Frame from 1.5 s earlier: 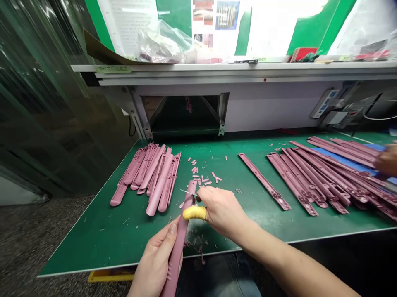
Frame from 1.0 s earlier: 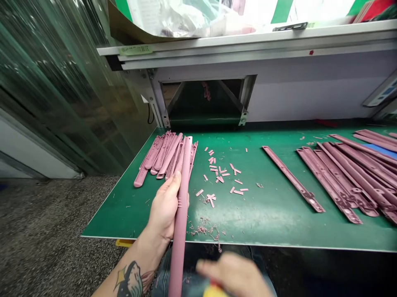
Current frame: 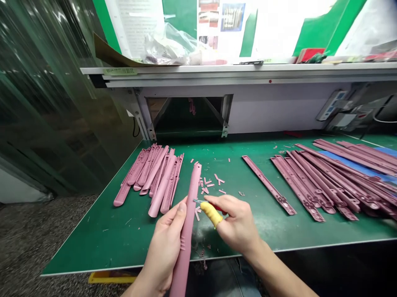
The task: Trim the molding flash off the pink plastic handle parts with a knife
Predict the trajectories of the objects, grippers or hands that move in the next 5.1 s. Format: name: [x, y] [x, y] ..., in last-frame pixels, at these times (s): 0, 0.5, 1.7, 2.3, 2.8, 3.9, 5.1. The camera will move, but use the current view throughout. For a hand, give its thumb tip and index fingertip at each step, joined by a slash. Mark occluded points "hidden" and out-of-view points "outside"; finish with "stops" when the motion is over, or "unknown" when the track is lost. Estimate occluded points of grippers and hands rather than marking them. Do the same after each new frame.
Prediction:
trimming knife with red handle: [205, 205] [212, 200] hidden [206, 196] [206, 202] [192, 259] [209, 247]
pink plastic handle part: [187, 231] [195, 231] [169, 242] [191, 230] [191, 234] [104, 208] [131, 225]
left hand: [189, 203]/[193, 197] [203, 228]/[199, 212] [177, 192]/[178, 188] [186, 223]/[191, 211] [187, 229]/[191, 214] [105, 232]/[117, 190] [148, 251]/[184, 237]
right hand: [208, 208]/[204, 199] [216, 202]/[212, 192] unknown

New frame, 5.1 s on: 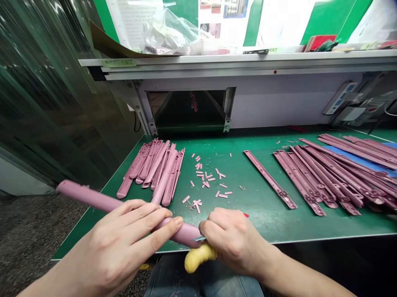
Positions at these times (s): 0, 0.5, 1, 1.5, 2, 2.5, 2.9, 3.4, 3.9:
trimming knife with red handle: [208, 237] [206, 225] [233, 214] [187, 239] [186, 237] [185, 248] [184, 257] [240, 204] [240, 194]
pink plastic handle part: [129, 213] [157, 254] [181, 234] [162, 215] [166, 214] [162, 208] [175, 210] [223, 197] [269, 176]
left hand: [148, 239]/[182, 226] [166, 257]/[177, 226] [173, 240]/[173, 218] [171, 191]/[171, 194] [168, 193]/[178, 184] [171, 189]/[171, 185] [189, 194]/[181, 180] [195, 177]/[196, 174] [168, 163]/[164, 159]
right hand: [201, 235]/[209, 241] [202, 223]/[208, 230] [220, 205]/[215, 214] [159, 295]/[185, 263] [163, 296]/[184, 265] unknown

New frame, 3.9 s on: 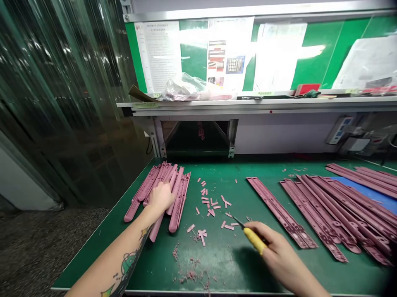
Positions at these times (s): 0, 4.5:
pink plastic handle part: [167, 203] [174, 253]
left hand: [175, 188]/[172, 184] [185, 206]/[188, 202]
right hand: [256, 237]/[245, 232] outside/[200, 292]

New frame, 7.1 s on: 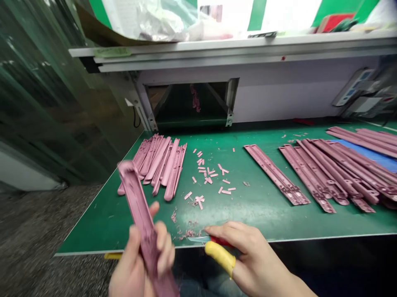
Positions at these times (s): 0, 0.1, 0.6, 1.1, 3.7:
trimming knife with red handle: [211, 240] [195, 252] [194, 237] [215, 249] [249, 193]
pink plastic handle part: [146, 231] [122, 196] [104, 205] [155, 203] [269, 186]
left hand: [140, 229]/[150, 205] [125, 212]/[138, 184] [157, 250]/[159, 203] [153, 203]/[124, 178] [189, 149]/[188, 147]
right hand: [210, 251]/[203, 236] [197, 260]/[190, 246] [195, 242]/[192, 238] [188, 255]/[189, 254] [252, 195]/[238, 188]

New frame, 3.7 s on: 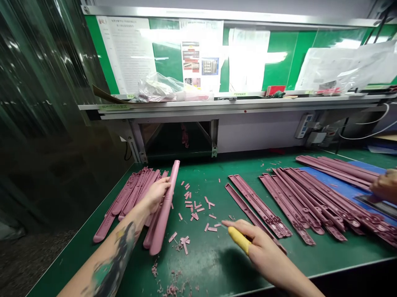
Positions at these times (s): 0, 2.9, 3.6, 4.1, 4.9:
trimming knife with red handle: [231, 229] hidden [202, 210] [195, 231] hidden
pink plastic handle part: [166, 206] [152, 270] [177, 274] [169, 282] [149, 274]
left hand: [176, 183]/[175, 181] [157, 217]/[161, 217] [179, 243]/[183, 233] [177, 259]/[178, 248] [159, 213]/[161, 209]
right hand: [232, 232]/[221, 224] outside [205, 214]/[201, 205] [180, 250]/[191, 238] outside

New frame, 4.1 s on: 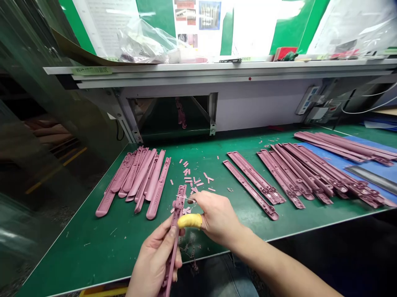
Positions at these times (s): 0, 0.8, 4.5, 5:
trimming knife with red handle: [196, 200] hidden [198, 249] [199, 238]
pink plastic handle part: [174, 243] [154, 238] [108, 229] [144, 238]
left hand: [179, 225]/[181, 217] [158, 186]/[161, 183] [140, 256]/[172, 239] unknown
right hand: [182, 217]/[192, 207] outside [193, 246]/[202, 254] [194, 235]/[202, 244]

